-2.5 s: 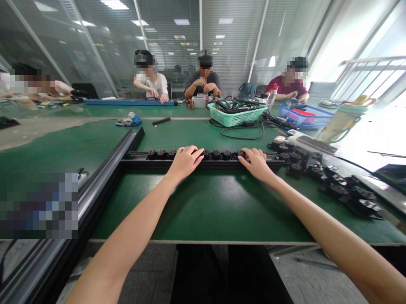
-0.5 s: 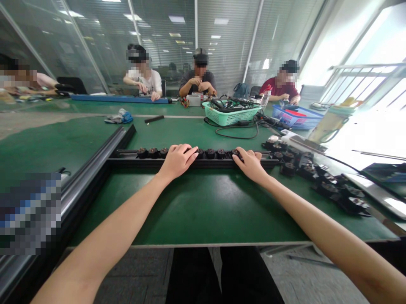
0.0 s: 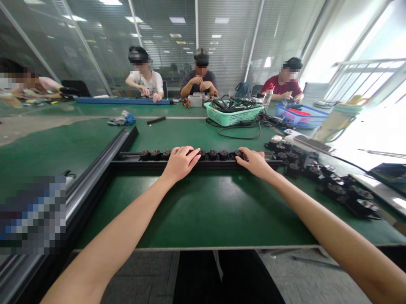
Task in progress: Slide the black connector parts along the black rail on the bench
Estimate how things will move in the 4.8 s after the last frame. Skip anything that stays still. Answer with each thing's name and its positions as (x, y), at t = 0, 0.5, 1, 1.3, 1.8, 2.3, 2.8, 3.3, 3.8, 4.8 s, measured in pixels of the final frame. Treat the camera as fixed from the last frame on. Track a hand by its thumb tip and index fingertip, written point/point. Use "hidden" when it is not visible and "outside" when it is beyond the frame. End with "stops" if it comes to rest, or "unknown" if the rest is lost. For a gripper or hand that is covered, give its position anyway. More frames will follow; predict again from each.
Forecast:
right hand: (236, 158)/(236, 154) (237, 157)/(238, 154) (236, 157)/(238, 153) (236, 157)/(238, 153) (237, 157)/(238, 153) (237, 157)/(241, 155) (238, 157)/(242, 156) (239, 157)/(244, 156) stops

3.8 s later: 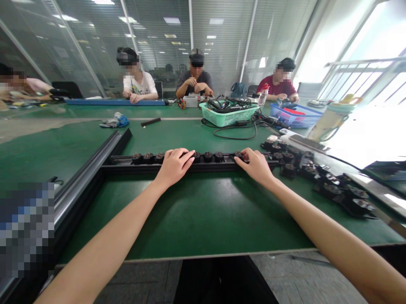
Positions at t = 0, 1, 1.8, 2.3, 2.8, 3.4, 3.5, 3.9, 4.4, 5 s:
right hand: (236, 158)/(240, 157) (238, 158)/(242, 158) (239, 158)/(245, 159) (239, 158)/(246, 159) stops

